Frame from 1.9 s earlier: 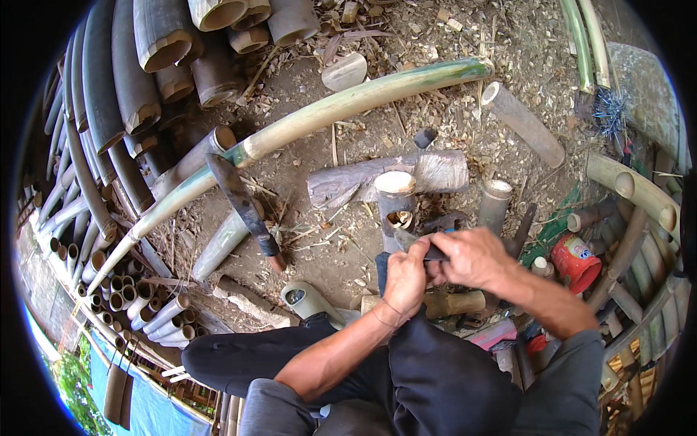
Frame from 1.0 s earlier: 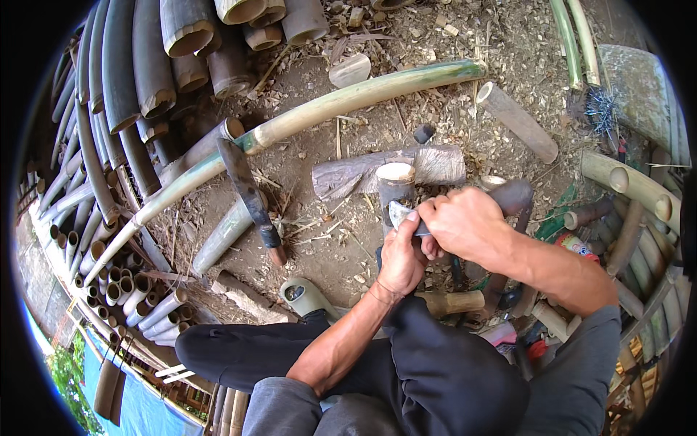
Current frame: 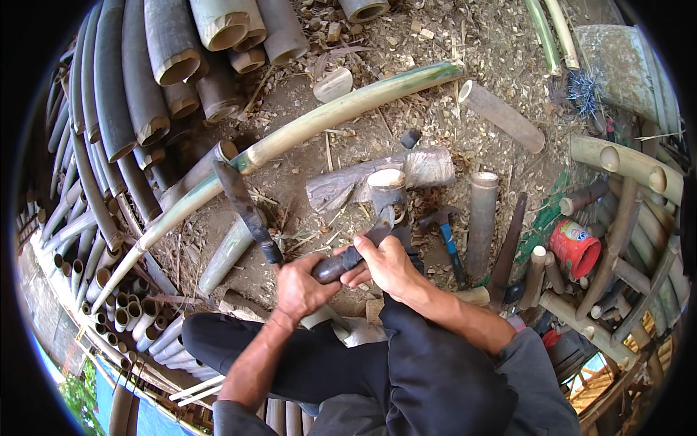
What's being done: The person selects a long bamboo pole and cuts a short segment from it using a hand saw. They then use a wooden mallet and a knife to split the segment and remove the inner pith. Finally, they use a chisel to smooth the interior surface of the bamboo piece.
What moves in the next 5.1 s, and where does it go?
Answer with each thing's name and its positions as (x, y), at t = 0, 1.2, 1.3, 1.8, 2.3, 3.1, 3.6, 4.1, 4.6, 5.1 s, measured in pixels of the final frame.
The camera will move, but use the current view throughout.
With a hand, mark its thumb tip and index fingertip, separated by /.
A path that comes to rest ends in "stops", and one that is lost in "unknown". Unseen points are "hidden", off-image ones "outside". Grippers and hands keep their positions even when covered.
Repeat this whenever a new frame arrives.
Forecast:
curved carving knife with dark wooden handle: (351, 257) (382, 271) (393, 273) (534, 207) (512, 208) stops
short gray bamboo tube with a side hole: (389, 205) (389, 205) (389, 205) (389, 205) (389, 205) (584, 183) (523, 203) (515, 184) (511, 201) (431, 236)
long pale bamboo pole: (248, 160) (248, 160) (248, 160) (248, 160) (248, 160) (217, 185) (270, 202) (277, 222) (263, 216) (244, 210)
machete with wrapped handle: (247, 210) (247, 210) (247, 210) (247, 210) (265, 221) (284, 241) stops
left hand: (338, 280)/(327, 265) (372, 296)/(367, 280) (395, 296)/(386, 282) (319, 261)/(288, 244) (291, 263)/(274, 255) (277, 181)/(255, 155) (264, 226)/(246, 195) (272, 252)/(255, 227) (265, 234)/(250, 210) (265, 207)/(247, 183)
right hand: (358, 236)/(343, 251) (385, 250)/(381, 255) (392, 244)/(391, 250) (526, 185)/(531, 195) (456, 204)/(466, 196) (555, 164)/(583, 127) (507, 187)/(526, 156) (497, 190)/(523, 152) (497, 181)/(523, 156) (436, 221)/(425, 196)

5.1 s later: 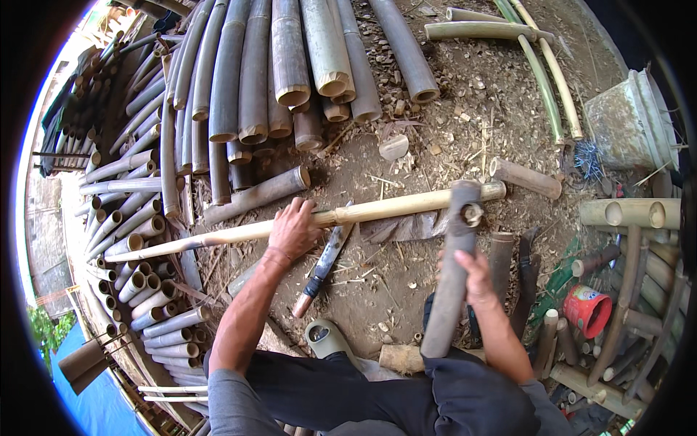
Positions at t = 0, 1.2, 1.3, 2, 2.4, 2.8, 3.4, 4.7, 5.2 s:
short gray bamboo tube with a side hole: (453, 267) (403, 267) (409, 266) (404, 265) (405, 267) (404, 263) (404, 264) (408, 270) (411, 267)
long pale bamboo pole: (305, 221) (340, 243) (340, 245) (343, 237) (336, 234) (336, 237) (339, 245) (326, 170) (332, 180)
left hand: (320, 229)/(312, 205) (352, 257)/(349, 231) (352, 259)/(349, 232) (354, 254)/(348, 228) (355, 254)/(347, 226) (354, 254)/(347, 227) (353, 258)/(346, 235) (333, 185)/(323, 162) (424, 266)/(399, 254)
right hand: (458, 254)/(451, 241) (397, 267)/(405, 249) (400, 266)/(410, 245) (397, 264)/(412, 242) (398, 264)/(406, 244) (398, 264)/(409, 242) (397, 267)/(407, 247) (403, 274)/(413, 252) (524, 306)/(541, 292)

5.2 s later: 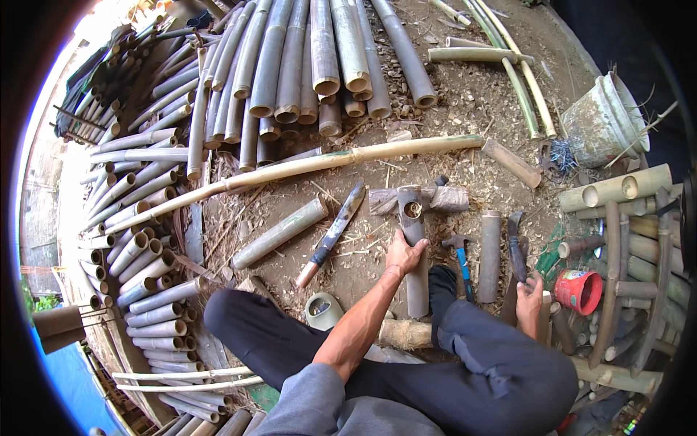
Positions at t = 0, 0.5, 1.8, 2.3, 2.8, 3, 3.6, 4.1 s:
curved carving knife with dark wooden handle: (515, 246) (516, 243) (469, 236) (427, 259) (428, 250) (457, 222) (522, 225) (483, 199)
short gray bamboo tube with a side hole: (414, 242) (412, 229) (415, 233) (415, 233) (415, 233) (415, 233) (417, 233) (426, 235)
left hand: (426, 241)/(402, 234) (423, 241)/(403, 237) (437, 237)/(455, 236) (424, 245)/(432, 252) (437, 256)/(424, 246) (455, 242)/(442, 236) (431, 243)/(409, 236) (433, 245)/(420, 240)
right hand: (519, 285)/(534, 272) (519, 260)/(535, 244) (460, 248)/(459, 233) (433, 274)/(431, 249) (433, 253)/(434, 242) (481, 224)/(489, 204) (505, 227)/(508, 222) (473, 196)/(478, 190)

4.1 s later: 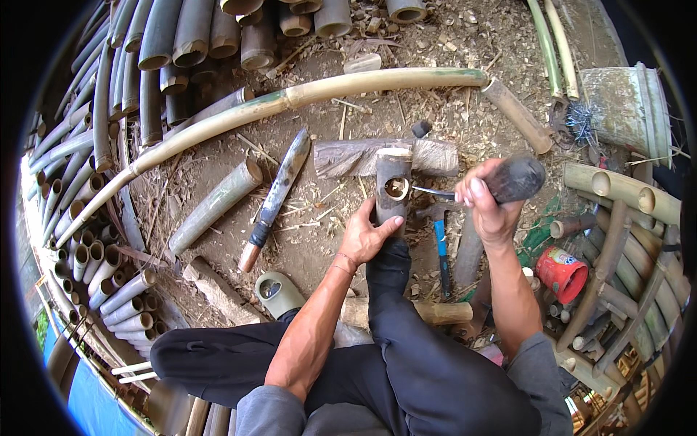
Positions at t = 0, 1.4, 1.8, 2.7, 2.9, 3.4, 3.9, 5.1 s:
curved carving knife with dark wooden handle: (485, 189) (448, 243) (415, 265) (427, 256) (415, 255) (403, 253) (490, 211) (552, 217)
left hand: (401, 219)/(385, 202) (407, 214)/(395, 190) (408, 212)/(398, 192) (411, 209)/(398, 190) (401, 211)/(394, 186) (403, 203)/(398, 192) (399, 226)/(388, 197) (410, 220)/(371, 204)
right hand: (472, 183)/(478, 171) (428, 248)/(438, 240) (400, 291)/(397, 277) (411, 278)/(410, 271) (406, 284)/(401, 275) (396, 275)/(391, 268) (488, 202)/(496, 187) (521, 223)/(530, 192)

